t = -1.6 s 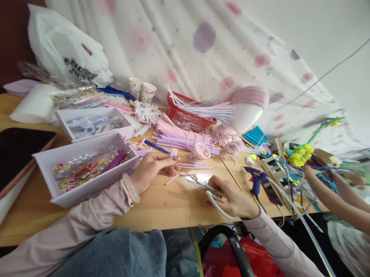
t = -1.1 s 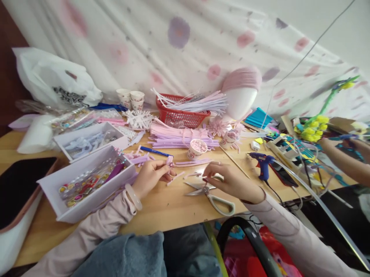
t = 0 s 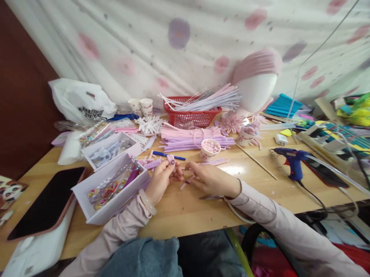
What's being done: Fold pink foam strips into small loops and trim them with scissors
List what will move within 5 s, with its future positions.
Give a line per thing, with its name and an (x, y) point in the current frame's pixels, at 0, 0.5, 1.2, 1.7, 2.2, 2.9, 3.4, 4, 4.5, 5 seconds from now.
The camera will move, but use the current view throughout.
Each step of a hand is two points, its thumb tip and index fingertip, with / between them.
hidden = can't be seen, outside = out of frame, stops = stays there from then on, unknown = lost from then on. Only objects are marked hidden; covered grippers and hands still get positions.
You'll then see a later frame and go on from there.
small bunch of short pink strips: (171, 159) (178, 162) (181, 166) (182, 167) (185, 169) (184, 169) (171, 160) (171, 161) (174, 163) (177, 164)
short pink strip: (187, 182) (191, 164) (205, 144) (212, 131) (205, 136) (203, 131) (187, 148) (188, 147) (185, 146) (183, 144)
left hand: (178, 162)/(178, 166) (181, 163)/(176, 167) (186, 170)/(183, 175) (188, 171)/(183, 175) (190, 174)/(185, 175) (188, 174)/(184, 174) (174, 161)/(174, 159) (175, 162)/(174, 162) (176, 161)/(176, 161) (180, 166)/(180, 166)
right hand: (189, 179)/(188, 175) (197, 166)/(198, 170) (206, 152)/(210, 156) (212, 136)/(213, 136) (207, 141)/(203, 137) (204, 136)/(208, 137) (185, 159)/(192, 162) (181, 158)/(180, 164) (179, 156)/(180, 165) (183, 151)/(185, 160)

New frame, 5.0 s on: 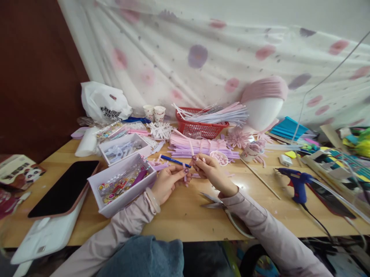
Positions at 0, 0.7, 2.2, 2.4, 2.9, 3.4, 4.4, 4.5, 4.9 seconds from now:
scissors with pale handles: (223, 207) (223, 207) (223, 207) (222, 194) (229, 189) stops
small bunch of short pink strips: (186, 169) (182, 167) (188, 174) (188, 173) (191, 177) (193, 178) (194, 177) (194, 178) (195, 181)
short pink strip: (193, 152) (201, 152) hidden hidden hidden hidden hidden hidden hidden
left hand: (189, 172)/(188, 171) (186, 168)/(184, 170) (192, 175)/(192, 175) (190, 175)/(192, 175) (197, 179)/(200, 178) (200, 182)/(199, 181) (201, 178)/(201, 179) (201, 181)/(201, 180) (202, 185)/(202, 186)
right hand: (193, 158)/(193, 167) (198, 155)/(189, 173) (230, 211)/(220, 199) (228, 199)/(220, 193) (191, 191)/(199, 183) (192, 193)/(198, 186) (193, 194)/(200, 186) (193, 196)/(200, 188) (194, 197)/(203, 192)

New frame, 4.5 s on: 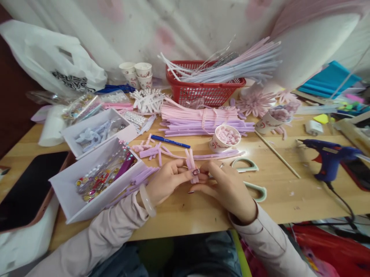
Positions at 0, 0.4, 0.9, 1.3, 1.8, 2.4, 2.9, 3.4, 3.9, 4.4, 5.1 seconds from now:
scissors with pale handles: (241, 176) (241, 176) (241, 176) (241, 176) (241, 176) (241, 176) (241, 176) (241, 176) (241, 176) (230, 177) (269, 194)
small bunch of short pink strips: (192, 166) (194, 169) (193, 170) (193, 170) (194, 185) (193, 185) (192, 180) (188, 169) (189, 170) (184, 166) (188, 175)
left hand: (201, 172)/(202, 169) (202, 177)/(203, 175) (204, 178)/(201, 176) (204, 179)/(203, 176) (204, 198)/(203, 195) (203, 186)/(201, 190) (200, 184)/(201, 189) (197, 172)/(202, 174) (197, 174)/(201, 178) (193, 169)/(195, 173) (198, 182)/(200, 183)
right hand: (191, 188)/(201, 176) (192, 190)/(204, 181) (192, 185)/(203, 181) (191, 192)/(204, 183) (189, 176)/(199, 190) (191, 164)/(198, 184) (211, 157)/(217, 173) (187, 194)/(205, 169) (187, 191)/(205, 168) (242, 187)/(232, 174) (278, 216)/(264, 197)

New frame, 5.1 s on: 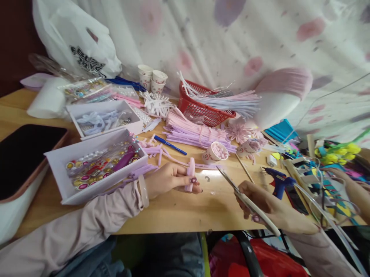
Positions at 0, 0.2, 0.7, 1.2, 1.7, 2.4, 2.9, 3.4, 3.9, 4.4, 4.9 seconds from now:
scissors with pale handles: (246, 200) (234, 196) (216, 194) (215, 192) (214, 195) (213, 196) (214, 199) (213, 189) (231, 199) stops
small bunch of short pink strips: (190, 175) (192, 181) (191, 186) (189, 188) (188, 190) (188, 190) (188, 193) (191, 181) (193, 194) (198, 200) (192, 198)
left hand: (200, 181)/(198, 184) (201, 189)/(200, 193) (201, 194)/(198, 198) (200, 195)/(198, 199) (201, 197)/(197, 200) (199, 195)/(199, 199) (201, 196)/(198, 200) (199, 184)/(200, 186) (203, 203)/(198, 206) (202, 204)/(194, 208) (200, 206)/(195, 203)
right hand: (251, 216)/(242, 203) (242, 216)/(223, 198) (225, 213)/(210, 192) (226, 213)/(210, 195) (213, 205)/(213, 197) (210, 209)/(214, 197) (210, 210)/(214, 200) (218, 189)/(217, 190) (197, 189)/(198, 197) (204, 200)/(202, 199) (258, 152)/(252, 155)

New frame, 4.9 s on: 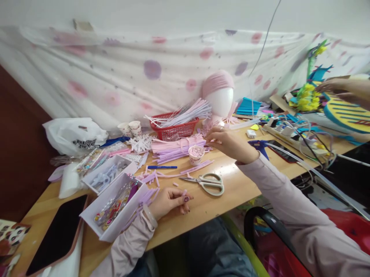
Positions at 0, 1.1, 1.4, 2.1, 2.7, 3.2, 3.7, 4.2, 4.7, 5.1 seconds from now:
small bunch of short pink strips: (186, 195) (185, 201) (183, 204) (182, 212) (181, 210) (181, 211) (180, 211) (180, 203) hidden hidden
long pink fuzzy strip: (184, 173) (184, 173) (184, 173) (184, 173) (184, 173) (184, 173) (168, 174) (178, 154) (175, 142) (212, 179)
left hand: (189, 198)/(193, 199) (189, 206)/(193, 210) (186, 207)/(192, 210) (185, 217)/(192, 222) (184, 214)/(189, 220) (184, 214)/(188, 219) (183, 215)/(189, 221) (180, 205)/(189, 210) (163, 176)/(167, 172) (174, 190)/(177, 199)
right hand: (206, 142)/(206, 145) (188, 169)/(192, 166) (187, 173)/(191, 176) (174, 184)/(177, 184) (289, 211)/(291, 214) unknown

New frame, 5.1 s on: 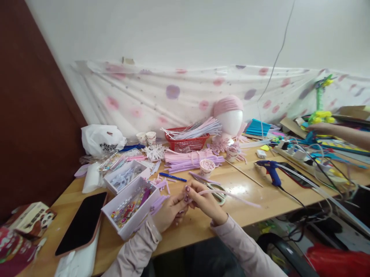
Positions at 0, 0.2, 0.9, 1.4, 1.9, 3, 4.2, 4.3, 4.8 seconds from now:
long pink fuzzy strip: (223, 193) (219, 186) (214, 168) (179, 165) (150, 191) (187, 197) stops
long pink fuzzy strip: hidden hidden hidden hidden hidden hidden (188, 141) (185, 143) (178, 155)
left hand: (188, 197)/(189, 207) (187, 198)/(186, 210) (191, 185)/(190, 193) (199, 172)/(204, 175) (132, 168)/(139, 159) (184, 171)/(188, 174) (184, 174)/(188, 177) stops
right hand: (188, 188)/(188, 195) (202, 177)/(208, 195) (216, 173)/(207, 173) (199, 180)/(195, 186) (250, 174)/(249, 185) (182, 158)/(182, 158) (180, 134)/(176, 137) (181, 140)/(178, 144) (182, 156)/(180, 157)

